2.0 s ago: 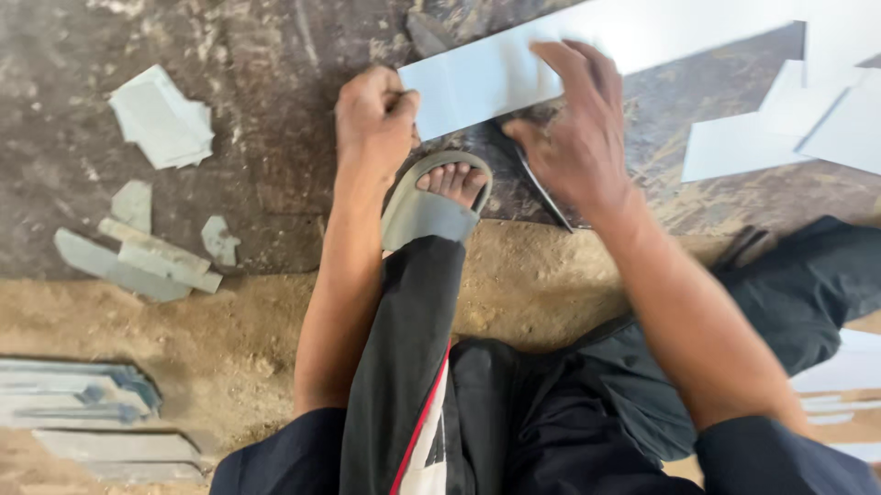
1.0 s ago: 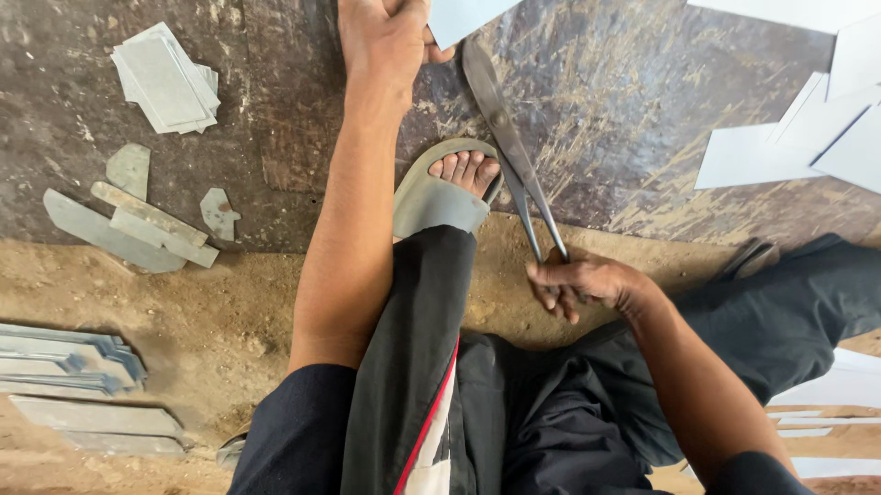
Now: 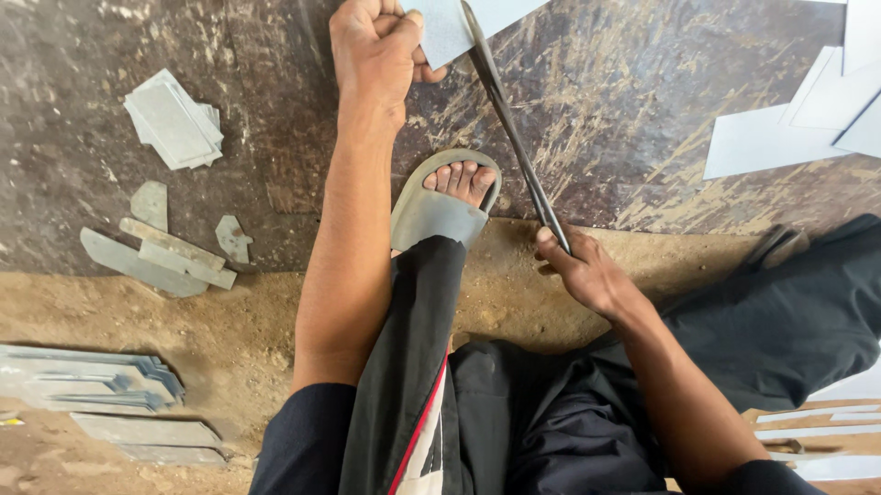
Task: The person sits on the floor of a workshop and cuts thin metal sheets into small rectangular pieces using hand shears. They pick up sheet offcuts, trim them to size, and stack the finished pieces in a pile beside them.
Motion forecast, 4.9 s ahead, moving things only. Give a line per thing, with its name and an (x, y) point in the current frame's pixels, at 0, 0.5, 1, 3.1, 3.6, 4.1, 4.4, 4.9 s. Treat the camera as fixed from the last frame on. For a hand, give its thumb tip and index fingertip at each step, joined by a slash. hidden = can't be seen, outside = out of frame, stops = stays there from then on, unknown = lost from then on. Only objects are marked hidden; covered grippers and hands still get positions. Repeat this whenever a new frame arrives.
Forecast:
large metal hand shears: (508, 121) (502, 121) (498, 107) (522, 145) stops
long sheet metal strip: (502, 12) outside (515, 12) outside outside (597, 60) (585, 78) (583, 78)
small metal template piece: (438, 30) (433, 16) (437, 33) (374, 85) (160, 130) (437, 91) (443, 93) (423, 118)
left hand: (416, 10)/(415, 22) (414, 8)/(410, 25) (417, 24)/(413, 36) (352, 94)/(352, 96) (129, 132)/(125, 128) (407, 92)/(406, 90) (424, 88)/(421, 88) (404, 124)/(401, 126)
right hand: (537, 232)/(538, 234) (538, 223)/(540, 237) (534, 209)/(546, 238) outside (571, 21)/outside (586, 84)/(607, 53) (538, 143)/(569, 117) (530, 138)/(546, 112)

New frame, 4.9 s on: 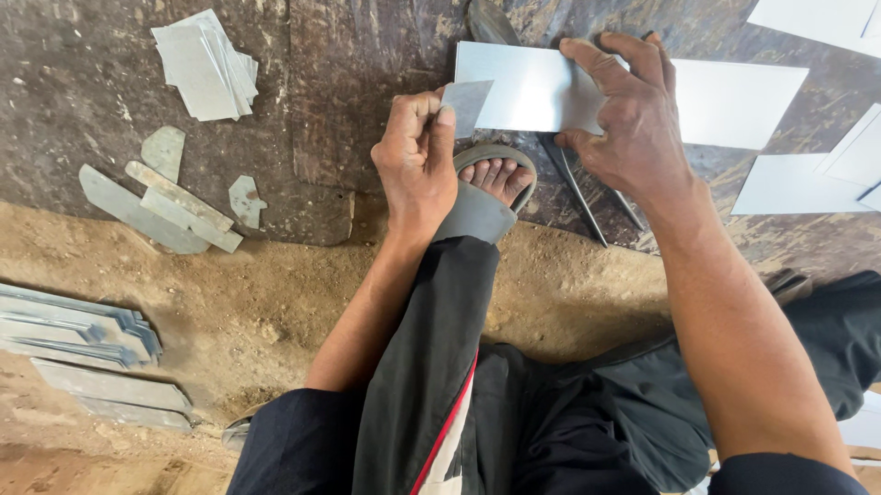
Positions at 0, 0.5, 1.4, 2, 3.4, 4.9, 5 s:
large metal hand shears: (557, 148) (557, 148) (557, 148) (557, 148) (535, 126) (543, 133) (544, 137)
long sheet metal strip: (626, 94) (632, 96) (624, 92) (627, 94) (490, 13) (546, 16) (553, 8)
small metal template piece: (465, 107) (472, 109) (476, 84) (479, 87) (442, 29) (471, 27) (472, 25)
left hand: (445, 110)/(442, 111) (448, 109)/(445, 110) (458, 76)/(452, 68) (459, 79)/(450, 72) (426, 17)/(412, 22) (455, 28)/(443, 34) (456, 28)/(444, 33)
right hand: (563, 145)/(583, 122) (564, 143)/(576, 111) (562, 138)/(577, 113) (559, 134)/(569, 70) (575, 240)/(586, 228) (559, 238)/(560, 235) (559, 238)/(562, 246)

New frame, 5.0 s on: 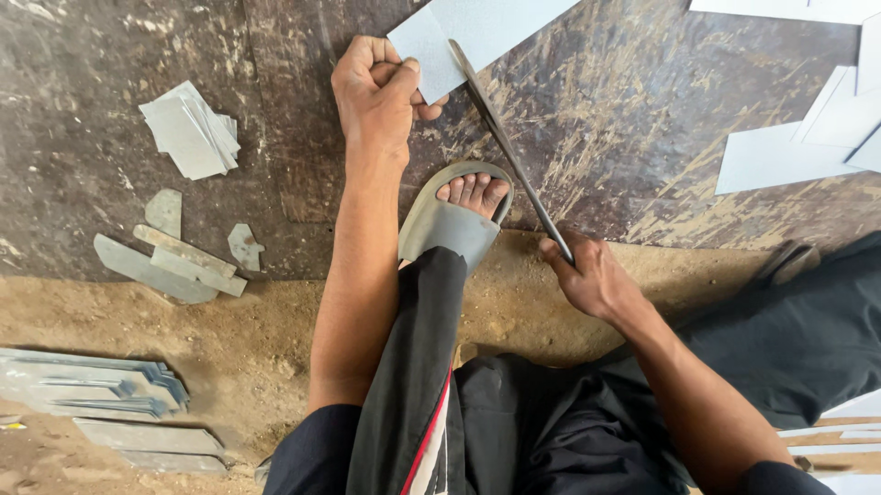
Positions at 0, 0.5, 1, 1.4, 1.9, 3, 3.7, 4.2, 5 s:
large metal hand shears: (507, 148) (501, 135) (498, 125) (487, 114) (490, 160) stops
long sheet metal strip: (507, 25) (521, 29) (530, 24) (528, 34) (559, 8) outside (553, 98) (552, 103) (557, 135)
small metal template piece: (427, 55) (432, 69) (438, 73) (436, 80) (152, 139) (321, 124) (427, 114) (428, 111) (437, 124)
left hand: (412, 59)/(402, 66) (418, 72)/(410, 77) (421, 79)/(412, 82) (414, 86)/(407, 85) (134, 137)/(126, 132) (307, 124)/(310, 128) (435, 111)/(435, 112) (431, 103)/(439, 105) (425, 126)/(428, 113)
right hand: (547, 240)/(554, 247) (545, 230)/(552, 244) (542, 218)/(554, 242) (544, 212)/(567, 232) (614, 182)/(638, 168) (624, 1)/outside (550, 129)/(591, 108) (526, 153)/(550, 136) (553, 139)/(570, 127)

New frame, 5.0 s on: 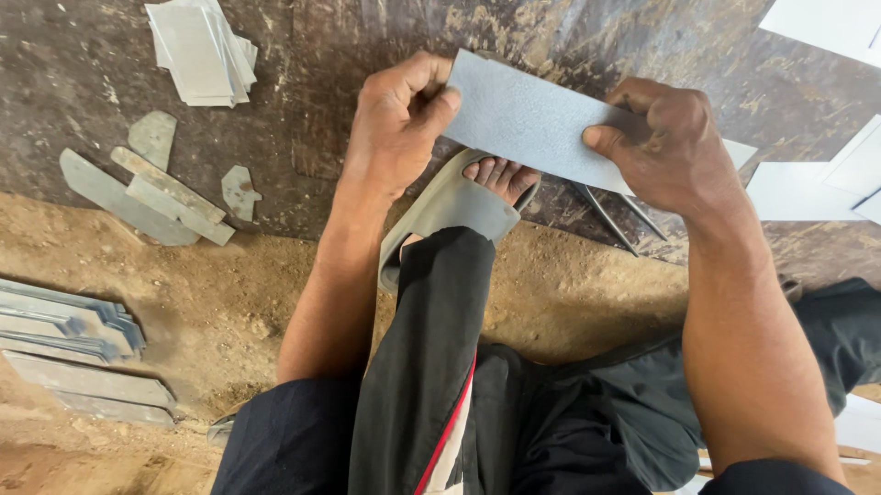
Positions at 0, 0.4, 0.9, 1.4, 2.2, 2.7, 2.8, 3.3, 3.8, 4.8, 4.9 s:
large metal hand shears: (589, 195) (589, 195) (589, 195) (589, 195) (603, 179) (578, 168) (570, 157) (568, 149) (564, 141) (568, 115) (565, 111)
long sheet metal strip: (592, 132) (592, 150) (602, 151) (639, 135) (505, 37) (536, 44) (560, 36) (565, 42) (584, 24) (608, 30) (600, 36)
small metal template piece: (471, 96) (485, 121) (493, 120) (507, 124) (467, 49) (493, 55) (499, 48) (502, 50) (497, 36) (501, 61) (489, 55)
left hand: (457, 96)/(463, 82) (468, 112)/(474, 83) (470, 112)/(475, 80) (485, 117)/(487, 107) (446, 32)/(447, 37) (470, 40)/(469, 42) (473, 37)/(472, 37) (479, 33)/(474, 40) (479, 33)/(477, 36) (479, 62)/(481, 59) (462, 61)/(465, 51)
right hand: (586, 135)/(605, 126) (576, 147)/(590, 140) (581, 143)/(592, 133) (624, 144)/(656, 111) (611, 282)/(617, 295) (588, 278)/(576, 271) (581, 266)/(567, 258) (570, 260)/(565, 254) (564, 253)/(570, 276) (559, 221)/(579, 249) (561, 223)/(587, 247)

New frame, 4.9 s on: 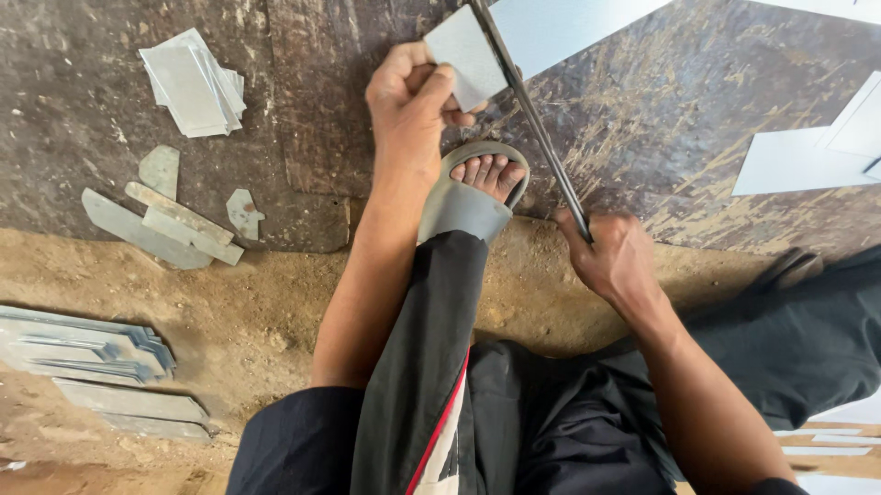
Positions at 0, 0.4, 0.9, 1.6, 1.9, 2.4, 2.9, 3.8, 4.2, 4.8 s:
large metal hand shears: (527, 107) (502, 141) stops
long sheet metal strip: (571, 28) outside outside outside (581, 22) (556, 89) (555, 90) (540, 98) stops
small metal template piece: (467, 58) (182, 82) (149, 75) (169, 86) (386, 65) (469, 81) (444, 102) (452, 96) stops
left hand: (440, 67)/(443, 57) (181, 88)/(162, 72) (146, 84)/(146, 85) (169, 95)/(181, 101) (370, 78)/(375, 84) (449, 87)/(448, 87) (427, 115)/(430, 108) (432, 94)/(430, 79) (428, 95)/(424, 80) (434, 87)/(424, 83)
right hand: (560, 215)/(589, 237) (610, 199)/(640, 173) (628, 86)/(660, 41) outside (606, 25)/(626, 7) (545, 137)/(567, 126) (539, 139)/(556, 123) (531, 142)/(528, 77) stops

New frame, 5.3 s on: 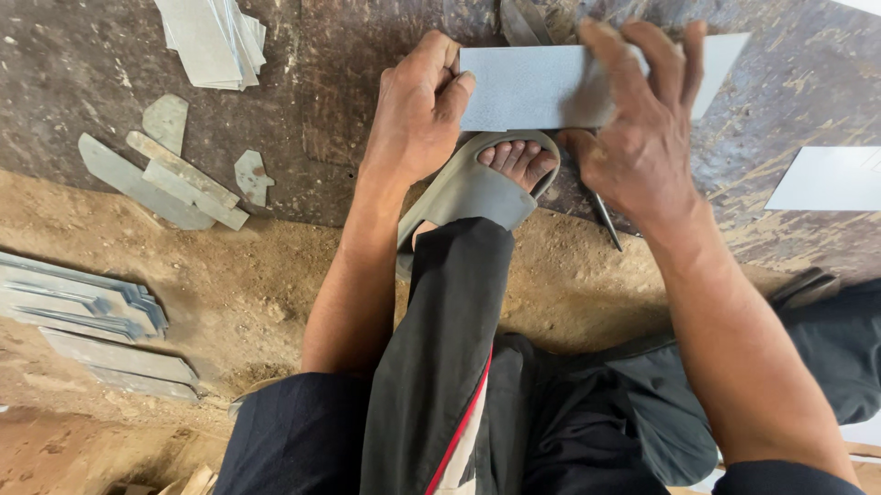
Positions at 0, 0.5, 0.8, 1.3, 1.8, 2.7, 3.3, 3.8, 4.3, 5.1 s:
large metal hand shears: (570, 148) (551, 113) (577, 123) (563, 120) (579, 152) (559, 127) (549, 118) (545, 106) (552, 95) (581, 103)
long sheet metal strip: (592, 85) outside outside outside outside outside outside outside outside outside
small metal template piece: (483, 89) (450, 14) (465, 7) outside (468, 0) outside outside (530, 9) (534, 36) (182, 33)
left hand: (466, 73)/(450, 75) (438, 2)/(439, 5) outside outside outside outside outside outside/(504, 9) (515, 22)/(513, 31) (152, 18)/(166, 32)
right hand: (566, 135)/(601, 54) (600, 224)/(620, 225) (616, 238)/(630, 243) (582, 240)/(593, 236) (575, 262)/(590, 286) (575, 240)/(569, 232) (565, 230)/(557, 250) (572, 222)/(561, 225) (574, 208)/(583, 243) (655, 9)/(703, 3)

